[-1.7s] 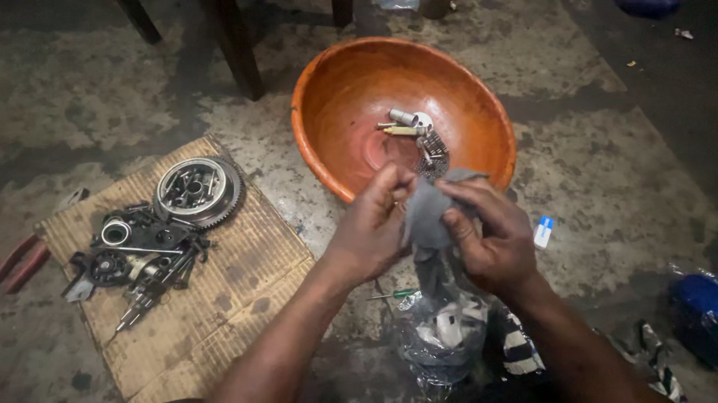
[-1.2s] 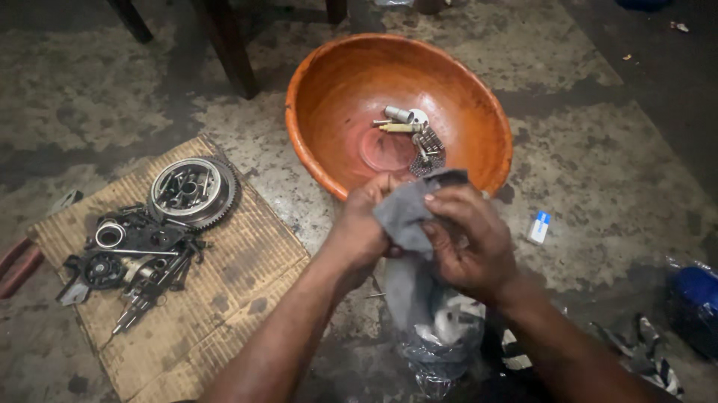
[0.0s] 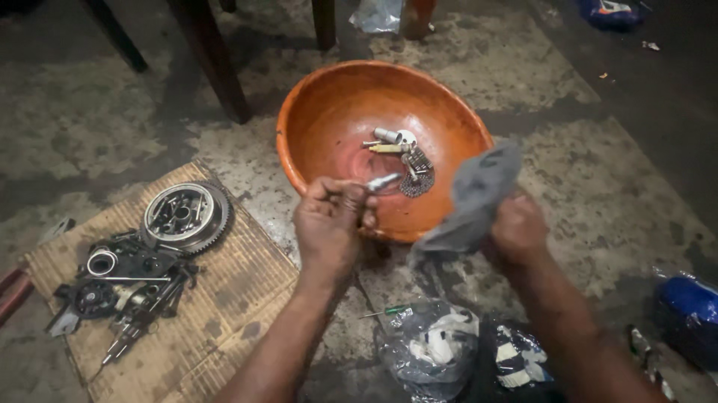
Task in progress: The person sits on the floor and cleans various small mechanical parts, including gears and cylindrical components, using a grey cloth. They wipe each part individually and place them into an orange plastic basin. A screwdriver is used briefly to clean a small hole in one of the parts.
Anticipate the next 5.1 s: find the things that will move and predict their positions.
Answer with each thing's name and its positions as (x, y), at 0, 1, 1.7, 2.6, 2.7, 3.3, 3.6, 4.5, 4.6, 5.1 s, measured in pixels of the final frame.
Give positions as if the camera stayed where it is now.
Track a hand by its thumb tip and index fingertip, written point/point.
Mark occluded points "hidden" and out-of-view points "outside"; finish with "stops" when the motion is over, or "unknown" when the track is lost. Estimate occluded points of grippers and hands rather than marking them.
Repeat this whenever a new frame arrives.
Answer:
grey cloth: (477, 201) (397, 215) (408, 212) (435, 260) (432, 264) (406, 254) (436, 231) (397, 238) (380, 238) (457, 250)
small silver cylindrical pin: (383, 181) hidden hidden (405, 208) (408, 218) (402, 180) (399, 163) stops
left hand: (360, 185)/(358, 189) (394, 216)/(402, 200) (403, 205)/(408, 198) (382, 212)/(386, 207) (393, 217)/(395, 212) (394, 254)/(394, 203) (412, 246)/(408, 206) (367, 185)/(346, 186) (366, 184)/(348, 180) (151, 264)/(102, 270)
right hand: (484, 183)/(470, 172) (426, 222)/(421, 197) (439, 210)/(429, 197) (428, 236)/(421, 217) (420, 230)/(407, 231) (422, 251)/(403, 219) (433, 235)/(426, 191) (438, 234)/(409, 229) (412, 273)/(395, 266) (466, 217)/(457, 205)

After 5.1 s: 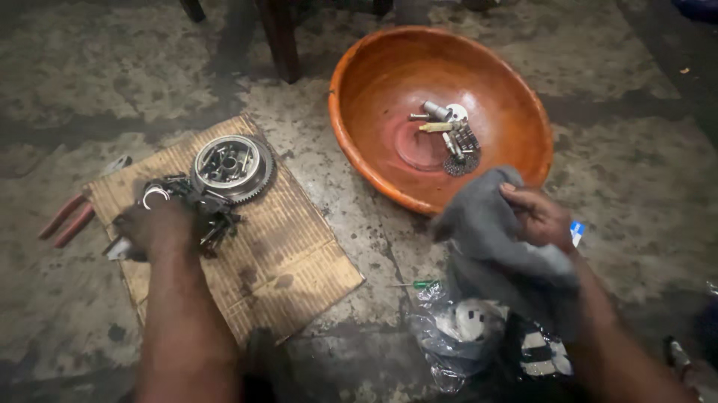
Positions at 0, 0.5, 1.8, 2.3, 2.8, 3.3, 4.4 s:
grey cloth: (496, 235) (475, 222) (509, 196) (506, 203) (503, 199) (507, 208) (435, 211)
flanged metal tensioner with black plunger: hidden hidden (505, 185) (486, 175) (482, 178) (454, 180) (424, 170)
left hand: (197, 205)/(154, 204) (225, 182)/(225, 184) (483, 183)/(487, 175) (446, 163)/(464, 164) (446, 163)/(465, 166) (421, 159)/(448, 167) (402, 147)/(435, 138)
right hand: (511, 203)/(504, 190) (519, 197)/(509, 197) (535, 164)/(525, 151) (506, 199)/(499, 165) (508, 187)/(498, 173) (499, 191)/(494, 171) (505, 233)/(486, 196)

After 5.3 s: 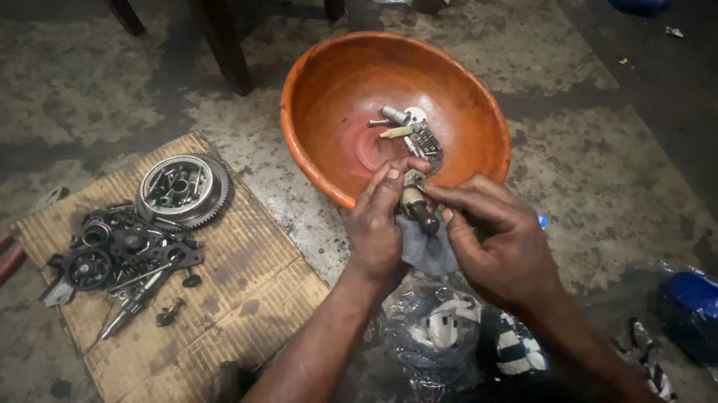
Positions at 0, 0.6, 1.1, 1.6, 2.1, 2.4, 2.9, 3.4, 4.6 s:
grey cloth: (426, 244) (437, 252) (440, 259) (429, 265) (421, 276) (417, 282) (409, 263) (412, 271) (421, 257)
flanged metal tensioner with black plunger: (415, 201) (429, 204) (447, 216) (445, 223) (434, 235) (435, 244) (421, 221) (429, 233) (436, 202)
small green-handled screwdriver: (462, 213) (491, 205) (484, 206) (485, 208) (480, 216) (455, 224) (461, 236) (475, 222) (483, 208)
left hand: (393, 173)/(422, 166) (409, 176)/(441, 174) (430, 181)/(454, 185) (434, 188)/(451, 191) (438, 200)/(440, 196) (441, 212)/(442, 197) (422, 186)/(421, 173) (435, 200)/(432, 183) (414, 192)/(445, 176)
right hand: (449, 214)/(430, 188) (467, 196)/(472, 173) (456, 210)/(458, 196) (474, 197)/(486, 190) (451, 225)/(453, 210) (449, 237)/(456, 221) (457, 244)/(458, 234) (443, 224)/(456, 178) (467, 202)/(453, 190)

